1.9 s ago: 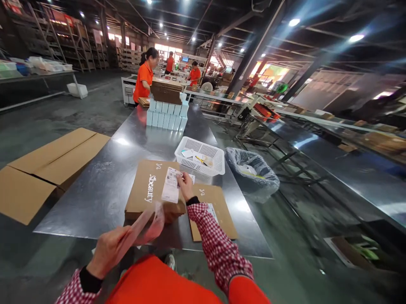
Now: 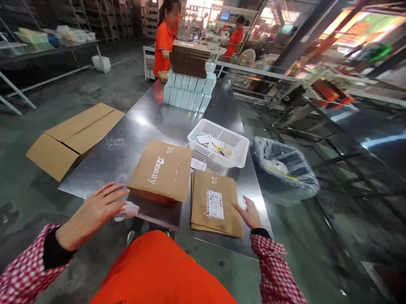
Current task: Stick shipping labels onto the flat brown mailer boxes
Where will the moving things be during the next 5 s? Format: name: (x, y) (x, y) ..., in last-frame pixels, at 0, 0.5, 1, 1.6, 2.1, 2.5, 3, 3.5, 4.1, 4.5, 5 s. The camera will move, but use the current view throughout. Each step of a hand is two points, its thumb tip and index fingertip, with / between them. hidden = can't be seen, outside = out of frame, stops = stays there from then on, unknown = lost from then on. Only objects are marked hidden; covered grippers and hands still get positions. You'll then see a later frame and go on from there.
flat brown mailer box: (162, 171) (162, 171) (162, 171) (162, 171) (162, 171) (184, 178) (213, 203) stops
strip of label backing paper: (127, 209) (93, 224) (126, 207) (129, 213) (128, 204) (130, 205) (131, 195) (119, 200) (132, 196) (127, 209) (131, 204)
white shipping label: hidden (122, 227) (133, 207) (167, 173) (164, 172) (183, 182) (213, 207) stops
white shipping label: hidden hidden hidden hidden hidden hidden hidden (121, 201) (161, 172) stops
left hand: (121, 207)/(127, 206) (56, 220)/(61, 201) (123, 208)/(125, 205) (129, 200)/(132, 202) (134, 195)/(135, 200) (133, 194)/(136, 197) (122, 190)/(130, 187) (118, 205)/(122, 189) (128, 197)/(133, 197) (131, 198)/(133, 198) (131, 195)/(134, 196)
right hand: (231, 202)/(236, 196) (126, 228)/(124, 226) (132, 211)/(132, 203) (166, 165)/(170, 162) (162, 169)/(166, 161) (205, 181)/(205, 184) (156, 206)/(156, 186) (129, 200)/(129, 204) (169, 168)/(165, 171) (163, 172)/(167, 166) (171, 168)/(177, 164)

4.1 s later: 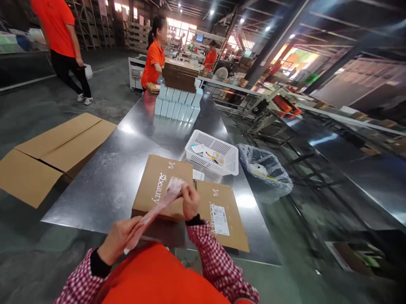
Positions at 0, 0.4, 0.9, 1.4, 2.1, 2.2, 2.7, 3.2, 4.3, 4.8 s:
flat brown mailer box: (162, 186) (162, 186) (162, 186) (214, 207) (221, 214) (221, 214) (221, 214) (221, 214) hidden hidden
flat brown mailer box: hidden hidden hidden (164, 186) (164, 186) (164, 186) (164, 186) (164, 186) (194, 195) (230, 212)
strip of label backing paper: (145, 221) (138, 236) (141, 229) (140, 232) (109, 232) (110, 235) (134, 228) (147, 227) (152, 231) (142, 254)
white shipping label: (172, 190) (167, 191) (168, 189) (213, 210) (221, 217) (221, 217) (221, 217) (221, 217) hidden hidden
white shipping label: hidden hidden hidden hidden (123, 244) (123, 244) (132, 226) (169, 189) (194, 201) (231, 217)
left hand: (141, 224)/(144, 221) (140, 222)/(143, 222) (139, 218)/(142, 219) (138, 220)/(143, 219) (88, 225)/(95, 207) (93, 229)/(97, 209) (132, 226)/(131, 218) (136, 223)/(141, 222) (142, 228)/(144, 228) (120, 273)/(127, 263)
right hand: (182, 187)/(176, 189) (169, 188)/(171, 181) (176, 183)/(181, 177) (236, 210)/(235, 211) (135, 241)/(130, 236) (133, 240)/(129, 235) (141, 225)/(138, 224) (172, 180)/(174, 176) (217, 199)/(216, 202) (170, 242)/(150, 223)

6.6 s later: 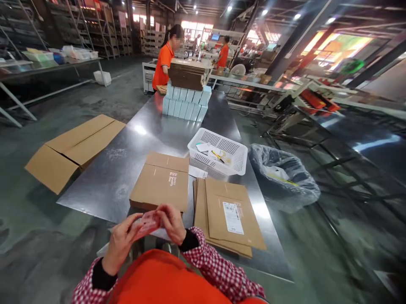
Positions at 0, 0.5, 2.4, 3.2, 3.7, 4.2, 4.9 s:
strip of label backing paper: (145, 225) (133, 221) (33, 286) (35, 294) outside (113, 266) (144, 224)
white shipping label: (146, 222) (163, 185) (219, 206) stops
left hand: (140, 221)/(141, 216) (138, 214)/(139, 215) outside outside unknown
right hand: (160, 207)/(159, 209) (163, 179)/(166, 171) (62, 239)/(50, 237) (72, 293)/(59, 266) outside (143, 252)/(135, 249) (182, 175)/(180, 176)

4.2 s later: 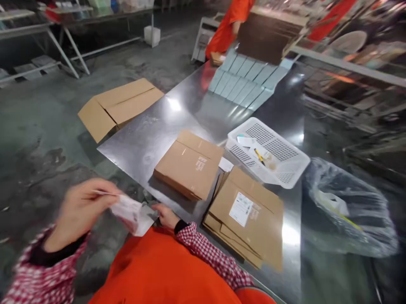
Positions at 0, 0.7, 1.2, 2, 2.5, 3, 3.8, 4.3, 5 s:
flat brown mailer box: (190, 164) (190, 164) (190, 164) (209, 176) (252, 215) stops
strip of label backing paper: (131, 214) (165, 194) (169, 195) (170, 197) (165, 189) (109, 194) (149, 189) (162, 191) (159, 190)
white shipping label: hidden (207, 171) (190, 164) (209, 179) (247, 214) stops
white shipping label: hidden hidden hidden hidden hidden hidden (152, 191) (205, 165) (191, 168)
right hand: (157, 215)/(150, 209) (218, 163)/(215, 163) (189, 161)/(201, 153) (236, 191)/(231, 192) (188, 209)/(188, 185) (123, 191)/(118, 189) (158, 190)/(153, 188) (214, 159)/(212, 162) (191, 165)/(207, 157)

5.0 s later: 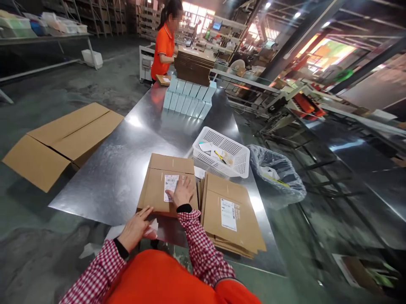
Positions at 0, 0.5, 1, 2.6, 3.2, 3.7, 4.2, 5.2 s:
flat brown mailer box: (167, 183) (168, 186) (227, 205) (238, 216) stops
strip of label backing paper: (146, 231) (147, 227) (137, 229) outside (143, 276) (167, 239) (155, 243) (154, 229)
white shipping label: (171, 188) (170, 189) (228, 209) (237, 218) stops
white shipping label: hidden hidden hidden outside (147, 267) (165, 237) (172, 190) (171, 191)
left hand: (151, 226)/(146, 231) (146, 223)/(144, 228) (134, 235)/(136, 230) outside (137, 273)/(135, 258) (161, 230)/(160, 238) (151, 226)/(154, 228) (148, 217)/(149, 218)
right hand: (170, 188)/(182, 175) (193, 186)/(195, 187) (251, 204)/(249, 208) (132, 301)/outside (159, 275)/(159, 262) (181, 223)/(175, 223) (172, 186)/(176, 177) (192, 194)/(192, 193)

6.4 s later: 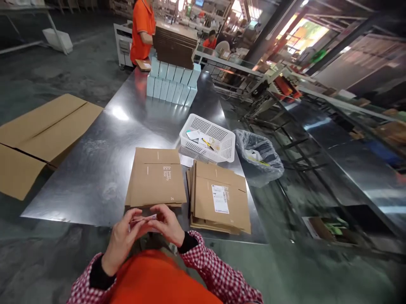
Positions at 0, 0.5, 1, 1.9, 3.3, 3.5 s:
flat brown mailer box: (157, 177) (157, 177) (157, 177) (157, 177) (222, 194) (235, 197)
strip of label backing paper: (143, 220) (143, 220) (145, 213) (150, 221) (140, 228) (136, 228)
white shipping label: (143, 219) (143, 217) (144, 208) (171, 175) (221, 199) (236, 202)
left hand: (143, 221)/(142, 213) (143, 209)/(135, 201) (145, 204)/(142, 201) (138, 216)/(140, 217) (135, 219)/(139, 215) (125, 216)/(130, 212)
right hand: (147, 222)/(147, 214) (149, 214)/(152, 207) (155, 201)/(152, 204) (173, 169)/(174, 169) (219, 191)/(221, 187) (155, 234)/(150, 218)

